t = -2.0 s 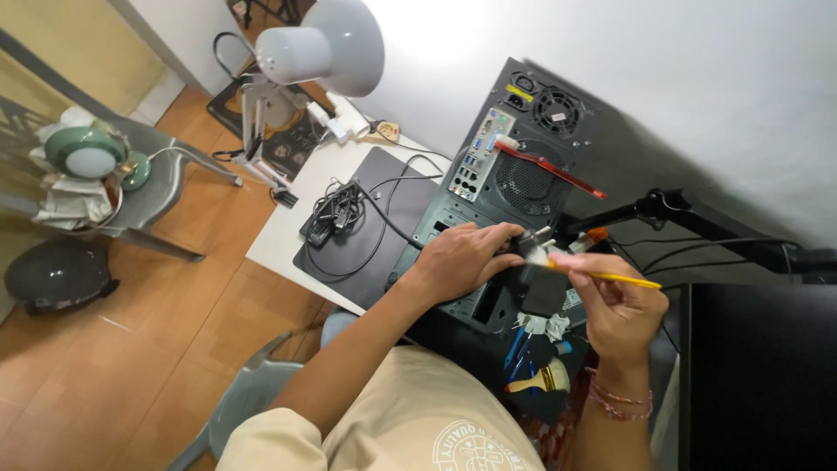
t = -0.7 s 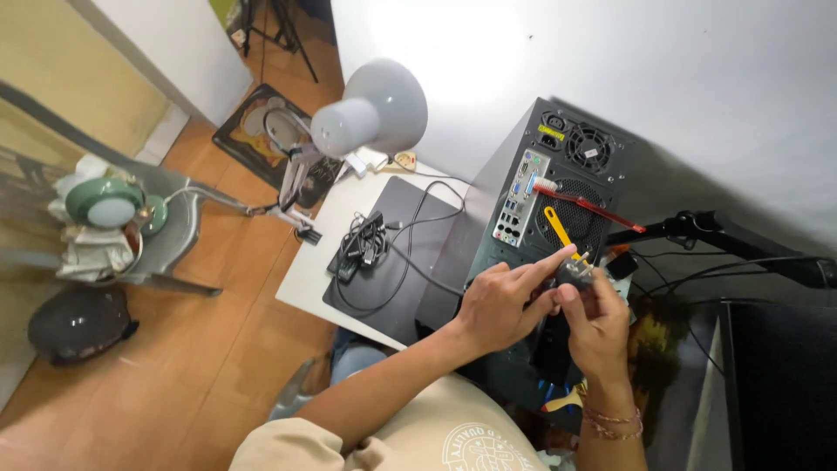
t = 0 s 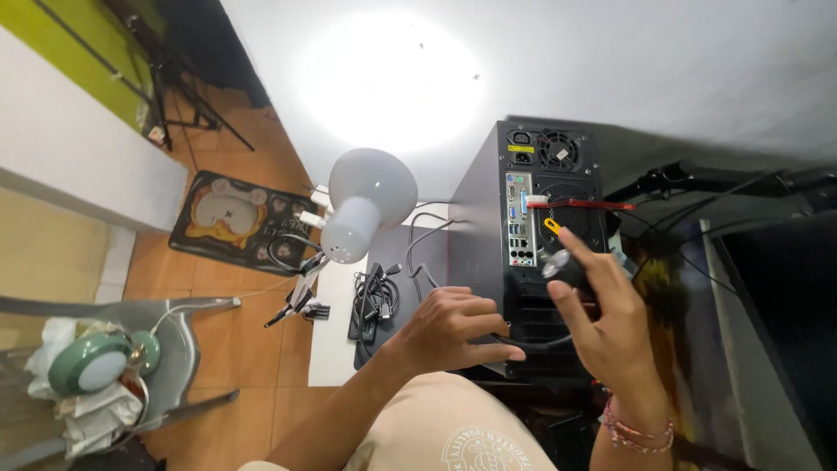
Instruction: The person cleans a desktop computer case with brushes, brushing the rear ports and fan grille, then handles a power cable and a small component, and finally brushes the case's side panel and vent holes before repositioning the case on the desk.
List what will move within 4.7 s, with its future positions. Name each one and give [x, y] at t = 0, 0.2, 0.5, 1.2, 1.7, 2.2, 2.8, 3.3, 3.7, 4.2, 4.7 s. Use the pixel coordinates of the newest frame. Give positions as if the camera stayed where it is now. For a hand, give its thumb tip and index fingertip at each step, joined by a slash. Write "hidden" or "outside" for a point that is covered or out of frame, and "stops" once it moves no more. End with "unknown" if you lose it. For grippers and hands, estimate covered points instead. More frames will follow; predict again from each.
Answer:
black power cable: [560, 272] [525, 303] [523, 324] [483, 338] [531, 267] [520, 271] [535, 319] [528, 350] [571, 298] [567, 264] [589, 263]
left hand: [518, 358]/[493, 337] [512, 367]/[493, 335] [497, 362]/[492, 316] [491, 314]/[483, 301] [475, 311]/[501, 283] [488, 337]/[478, 323] [526, 370]/[511, 329] [542, 333]/[520, 304] [517, 289]/[515, 308] [519, 325]/[523, 331] [523, 331]/[506, 321]
right hand: [557, 279]/[574, 228] [531, 305]/[531, 259] [501, 364]/[501, 304] [469, 367]/[459, 335] [525, 279]/[517, 236] [485, 276]/[517, 238] [530, 327]/[522, 310] [514, 389]/[498, 341] [610, 327]/[563, 278] [532, 286]/[558, 242] [547, 279]/[589, 250]

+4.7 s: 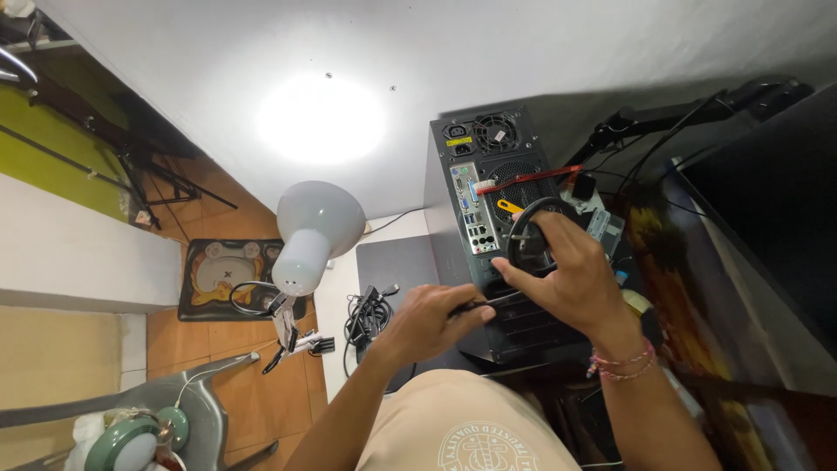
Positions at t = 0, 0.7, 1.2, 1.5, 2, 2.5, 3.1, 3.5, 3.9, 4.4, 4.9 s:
black power cable: [534, 235] [530, 314] [535, 331] [531, 325] [519, 286] [535, 221] [533, 221] [546, 265] [548, 319] [527, 322] [510, 217]
left hand: [491, 316]/[477, 310] [508, 316]/[485, 296] [510, 332]/[488, 299] [488, 279]/[490, 278] [477, 261]/[502, 262] [478, 283]/[502, 272] [504, 309]/[499, 286] [522, 316]/[493, 316] [527, 299]/[493, 308] [466, 255]/[490, 282] [485, 263]/[493, 244]
right hand: [499, 262]/[528, 224] [512, 346]/[522, 321] [523, 370]/[517, 346] [554, 335]/[512, 332] [557, 268]/[504, 281] [556, 244]/[521, 207] [485, 244]/[526, 199] [526, 288]/[551, 258] [527, 344]/[540, 316] [556, 360]/[505, 336] [525, 247]/[500, 208]

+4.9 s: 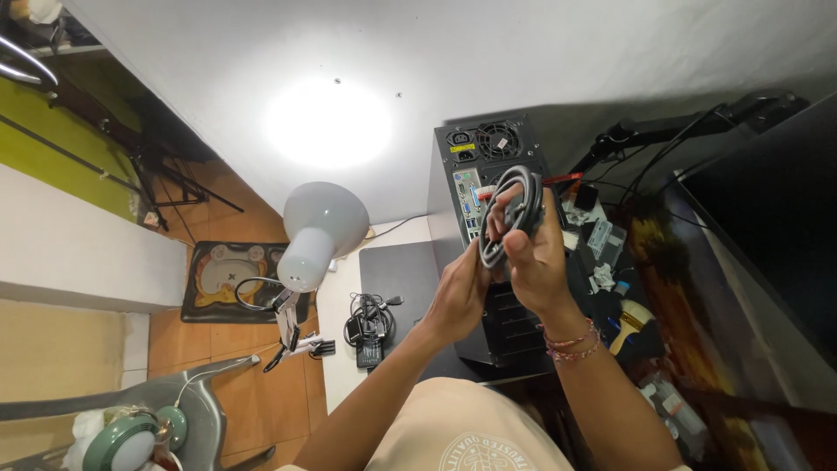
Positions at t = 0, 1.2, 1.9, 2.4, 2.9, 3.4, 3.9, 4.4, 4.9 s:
black power cable: [511, 216] [506, 313] [528, 278] [524, 241] [510, 283] [497, 342] [441, 348] [412, 360] [394, 340]
left hand: [486, 262]/[495, 244] [507, 266]/[486, 287] [476, 262]/[483, 286] [490, 311]/[489, 293] [472, 338]/[454, 330] [476, 358]/[472, 313] [403, 319]/[415, 293] [394, 332]/[399, 318] [377, 325]/[370, 320]
right hand: [524, 241]/[502, 206] [507, 345]/[496, 326] [583, 300]/[513, 267] [487, 260]/[517, 217] [480, 321]/[504, 266] [485, 383]/[487, 330] [452, 356]/[425, 352] [415, 338]/[421, 351] [413, 347]/[420, 328]

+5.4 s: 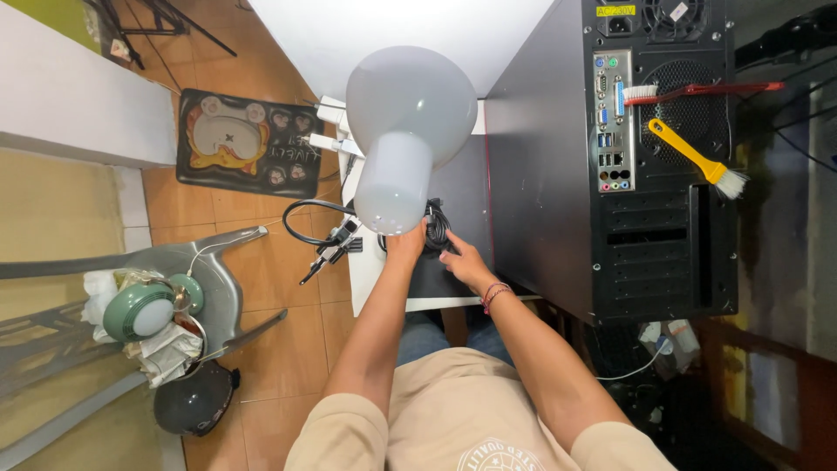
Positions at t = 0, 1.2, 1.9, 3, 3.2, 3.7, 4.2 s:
yellow-handled paintbrush: [696, 157] [696, 157] [722, 137] outside [806, 228] [687, 246] [627, 220]
red toothbrush: [702, 89] [702, 89] [702, 89] [789, 190] [809, 195] [691, 232] [643, 236]
left hand: [425, 217]/[415, 207] [489, 211]/[493, 214] [682, 215]/[679, 211] outside outside [743, 272]/[719, 243] [702, 281]/[691, 267]
right hand: [442, 255]/[450, 231] [493, 238]/[483, 259] [756, 172]/[770, 152] outside [804, 253]/[794, 236] [676, 263]/[677, 253] [643, 251]/[641, 236]

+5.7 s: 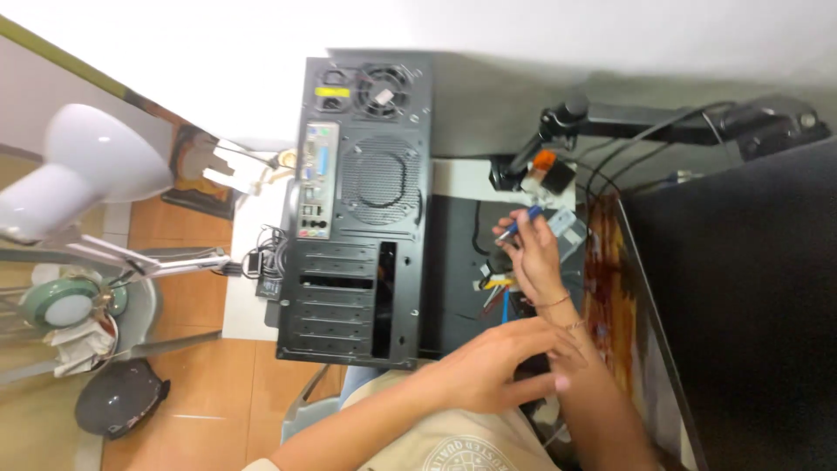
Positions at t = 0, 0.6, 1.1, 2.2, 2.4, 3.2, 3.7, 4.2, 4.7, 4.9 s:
blue-handled screwdriver: [521, 222] [400, 140] [401, 147] [422, 137] [397, 108] [373, 92] [350, 65] [369, 80] [364, 79] [356, 68]
black desktop computer case: [362, 209] [358, 213] [360, 212] [324, 231] [346, 233] stops
left hand: [565, 389]/[571, 362] [291, 169]/[268, 120] [272, 172]/[279, 124] [381, 151]/[369, 90] [414, 178]/[385, 90] [411, 169]/[387, 86] [401, 154]/[388, 73] [409, 95]/[414, 64] [422, 101]/[406, 82] [406, 95]/[411, 57]
right hand: [521, 218]/[513, 216] [423, 143]/[410, 117] [430, 159]/[433, 163] [474, 132]/[459, 139] [445, 106]/[443, 109] [416, 101]/[418, 101] [391, 89]/[403, 79] [421, 115]/[422, 96] [410, 110]/[423, 108] [411, 108]/[412, 95]

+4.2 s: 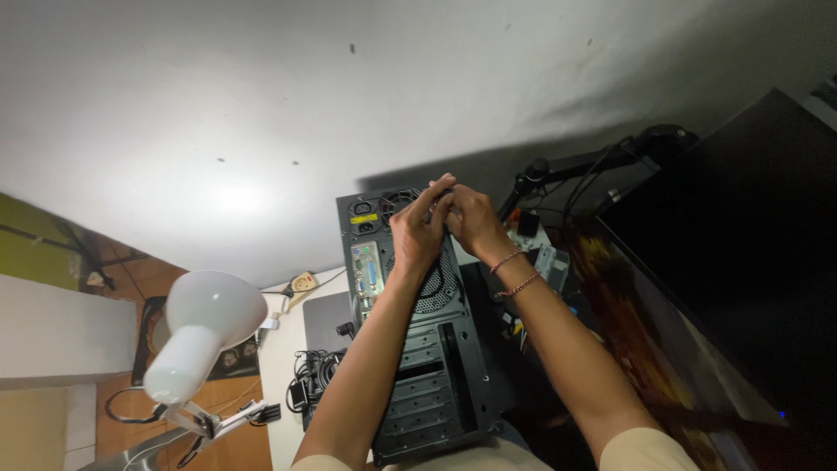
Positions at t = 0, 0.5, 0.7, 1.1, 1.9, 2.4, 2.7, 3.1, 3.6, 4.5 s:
left hand: [447, 196]/[447, 174] [454, 197]/[440, 188] [448, 196]/[446, 171] [451, 202]/[437, 187] [449, 208]/[447, 177] [451, 209]/[446, 183] [454, 211]/[449, 192] [456, 215]/[454, 184] [449, 210]/[440, 196] [445, 210]/[449, 184]
right hand: [447, 207]/[441, 194] [442, 206]/[451, 202] [444, 205]/[440, 195] [440, 209]/[442, 192] [444, 209]/[444, 199] [444, 211]/[444, 200] [442, 219]/[447, 203] [448, 215]/[458, 215] [439, 213]/[444, 201] [444, 214]/[444, 204]

